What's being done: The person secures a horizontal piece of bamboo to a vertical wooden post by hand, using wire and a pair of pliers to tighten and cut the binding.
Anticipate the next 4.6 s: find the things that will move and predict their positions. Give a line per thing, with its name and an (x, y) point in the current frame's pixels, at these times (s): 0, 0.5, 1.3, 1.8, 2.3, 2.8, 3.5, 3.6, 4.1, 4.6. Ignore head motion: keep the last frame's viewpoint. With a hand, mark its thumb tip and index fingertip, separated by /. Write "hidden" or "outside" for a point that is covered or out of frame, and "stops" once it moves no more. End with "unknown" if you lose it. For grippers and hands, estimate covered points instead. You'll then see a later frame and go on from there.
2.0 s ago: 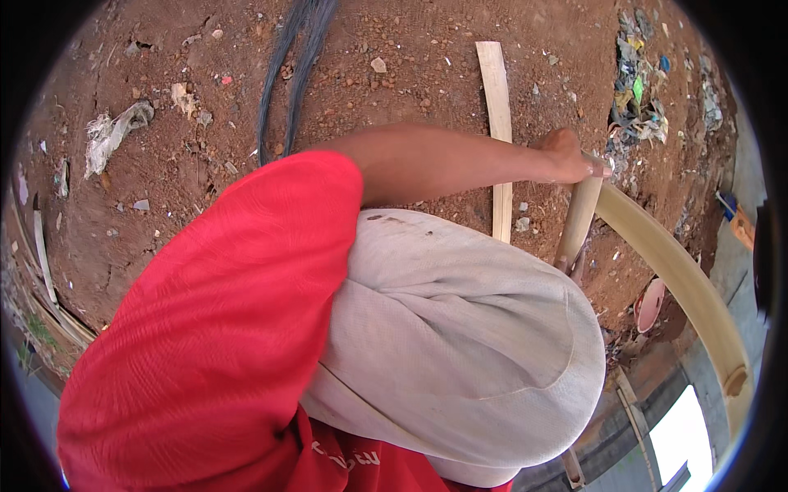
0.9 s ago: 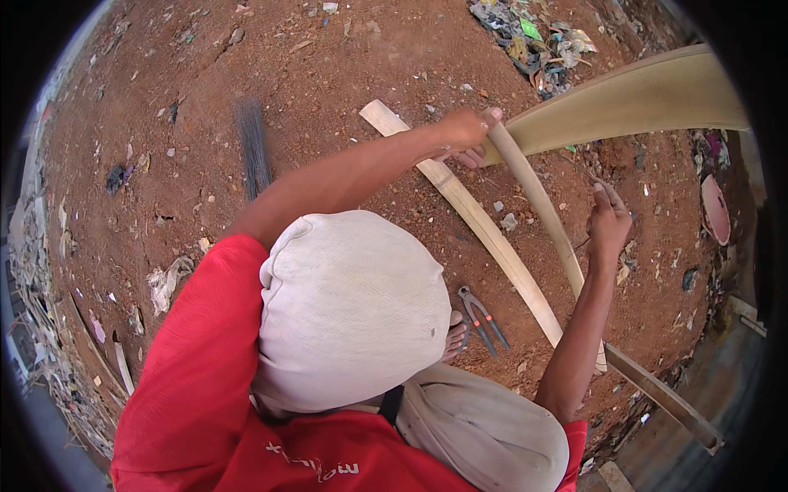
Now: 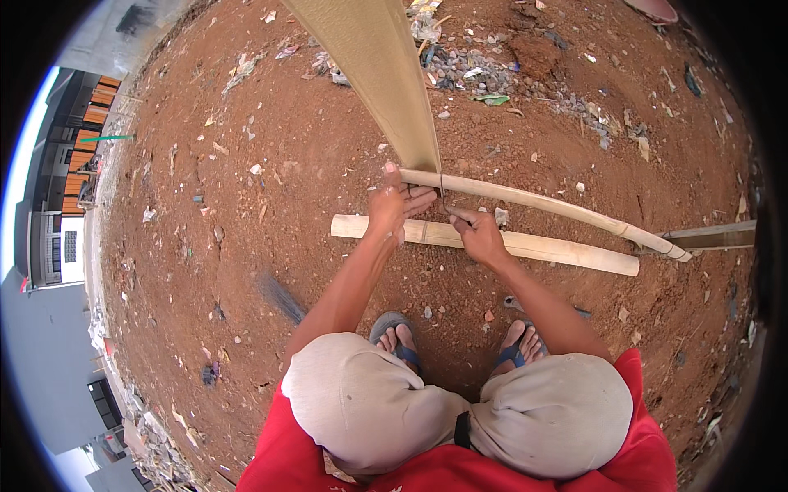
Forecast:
narrow bamboo strip: (554, 207) (552, 219) (550, 218) (541, 217) (534, 215) (533, 215) (527, 212) (523, 209) (522, 204) (532, 203)
piece of thin dark binding wire: (442, 187) (429, 189) (420, 191) (432, 176) (434, 173) (428, 183) (435, 174) (433, 175) (434, 181) (440, 192)
left hand: (390, 162)/(418, 178) (385, 173)/(413, 191) (397, 179)/(416, 184) (395, 181)/(414, 185) (396, 182)/(413, 185) (394, 181)/(413, 185) (396, 179)/(415, 186) (392, 177)/(414, 185) (388, 175)/(415, 180) (402, 175)/(422, 183)
right hand: (457, 217)/(448, 202) (447, 179)/(443, 176) (447, 195)/(448, 199) (441, 160)/(446, 147) (435, 165)/(463, 108) (423, 159)/(423, 132) (407, 154)/(392, 173) (409, 146)/(393, 171) (397, 145)/(393, 178) (464, 212)/(466, 205)

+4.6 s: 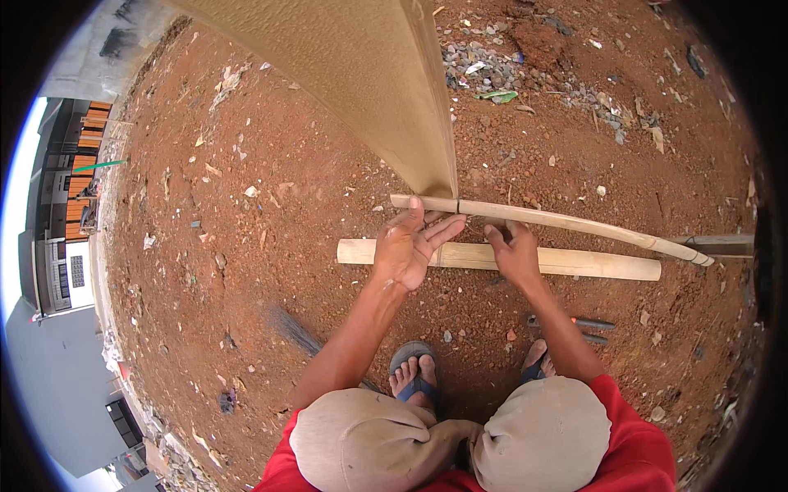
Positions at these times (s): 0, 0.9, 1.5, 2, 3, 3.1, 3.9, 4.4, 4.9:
narrow bamboo strip: (564, 221) (583, 227) stops
left hand: (417, 196)/(439, 201) (443, 186)/(449, 205) (428, 187)/(440, 200) (429, 185)/(440, 201) (439, 181)/(444, 189) (438, 181)/(444, 189) (438, 182)/(448, 196) (435, 181)/(441, 195) (429, 182)/(436, 190)
right hand: (486, 229)/(487, 219) (442, 218)/(453, 208) (435, 203)/(433, 207) (438, 202)/(434, 209) (432, 211)/(441, 207) (432, 210)/(442, 208) (442, 198)/(435, 209) (446, 195)/(433, 193) (431, 220)/(443, 208)

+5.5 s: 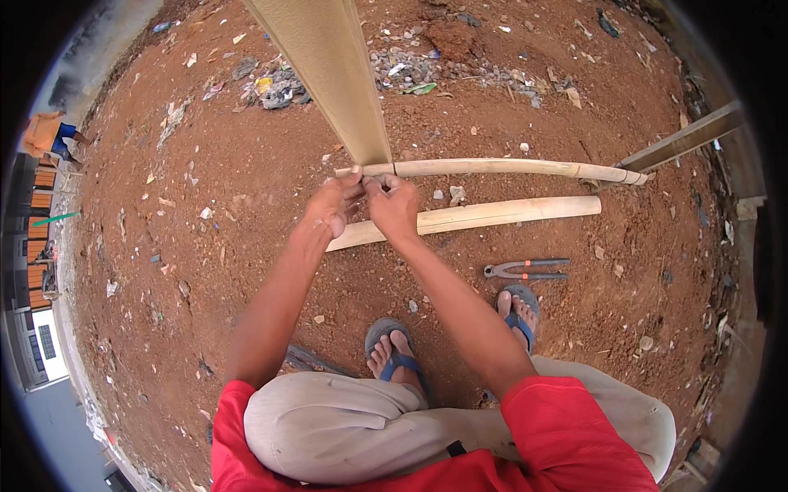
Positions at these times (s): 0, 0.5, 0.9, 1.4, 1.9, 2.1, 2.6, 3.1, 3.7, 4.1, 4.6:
pliers with black and orange handles: (522, 269) (522, 269) (521, 267) (416, 213) (410, 209) (410, 209) (394, 235) (404, 231) (428, 198) (429, 195) (389, 240)
left hand: (358, 166)/(365, 173) (364, 163)/(373, 168) (366, 163)/(372, 167) (367, 162)/(374, 166) (366, 164)/(373, 171) (366, 164)/(373, 170) (364, 165)/(370, 171) (403, 180)/(413, 198) (428, 168)/(430, 192) (426, 171)/(426, 186) (397, 199)/(399, 214)
right hand: (368, 182)/(369, 187) (551, 290)/(539, 274) (540, 285)/(534, 272) (434, 251)/(426, 226) (423, 252)/(421, 207) (422, 249)/(421, 207) (395, 249)/(395, 245) (412, 246)/(409, 241) (458, 210)/(456, 191) (456, 210)/(452, 191) (402, 271)/(385, 273)

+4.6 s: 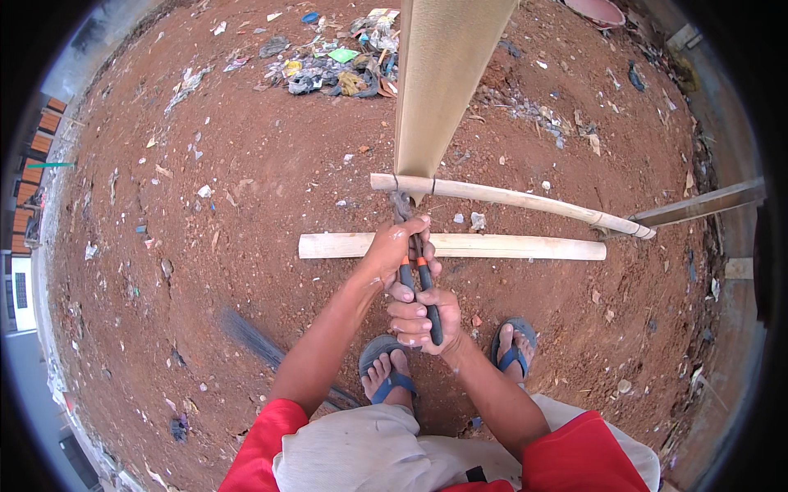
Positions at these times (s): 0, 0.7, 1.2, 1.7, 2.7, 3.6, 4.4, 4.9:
pliers with black and orange handles: (414, 261) (446, 222) (415, 254) (427, 245) (403, 261) (404, 255) (429, 243) (438, 238)
left hand: (426, 220)/(426, 236) (454, 197)/(446, 204) (428, 221)/(424, 233) (432, 219)/(435, 241) (414, 236)/(423, 253) (417, 232)/(411, 237) (435, 205)/(437, 233) (442, 198)/(446, 226)
right hand: (428, 297)/(409, 297) (471, 243)/(474, 224) (413, 301)/(406, 298) (420, 295)/(429, 284) (410, 297)/(401, 297) (405, 286)/(382, 278) (434, 296)/(465, 259) (464, 282)/(477, 252)

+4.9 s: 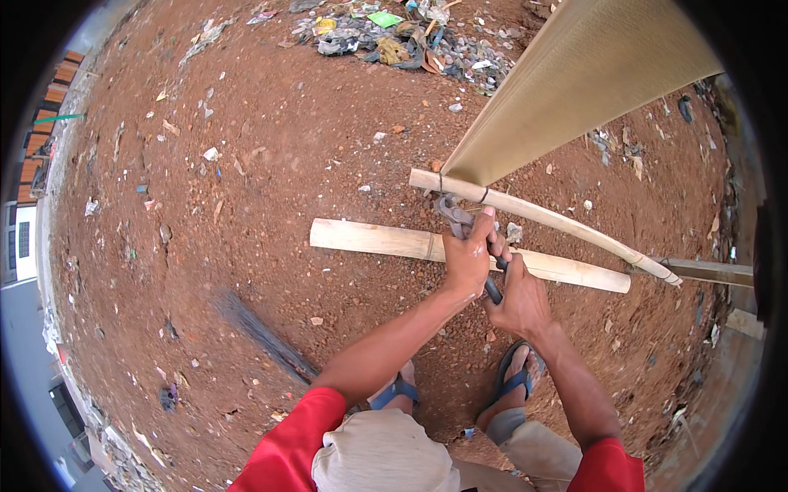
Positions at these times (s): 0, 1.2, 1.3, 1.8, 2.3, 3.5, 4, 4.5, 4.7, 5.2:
narrow bamboo strip: (557, 221) (557, 221) (557, 221) (557, 221) (557, 221) (557, 221) (557, 221) (572, 228) (567, 227) (566, 225)
pliers with black and orange handles: (475, 246) (466, 272) (461, 267) (474, 251) (437, 291) (419, 300) (471, 293) (480, 262) (457, 263) (473, 253)
left hand: (490, 205)/(489, 237) (481, 212)/(475, 236) (479, 212)/(476, 236) (488, 202)/(487, 231) (470, 204)/(469, 230) (475, 207)/(450, 229) (469, 257)/(455, 258) (424, 165)/(439, 154) (426, 164)/(440, 161) (429, 164)/(439, 165)
right hand: (491, 296)/(512, 266) (454, 323)/(479, 291) (465, 313)/(495, 286) (495, 295)/(507, 270) (457, 332)/(437, 315) (442, 301)/(432, 323) (487, 325)/(492, 301) (498, 295)/(513, 265) (483, 281)/(498, 247) (501, 281)/(510, 254)

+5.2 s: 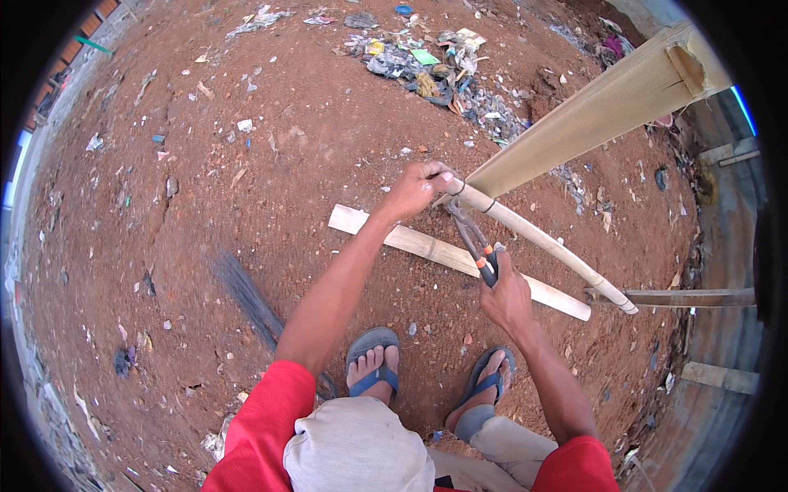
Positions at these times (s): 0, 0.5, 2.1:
narrow bamboo strip: (544, 241) (546, 242) (560, 253)
pliers with black and orange handles: (477, 246) (477, 248) (468, 335)
left hand: (449, 177)/(455, 181) (449, 176)/(454, 180) (427, 270)/(432, 210)
right hand: (489, 281)/(497, 260) (492, 281)/(499, 260) (482, 296)/(487, 268)

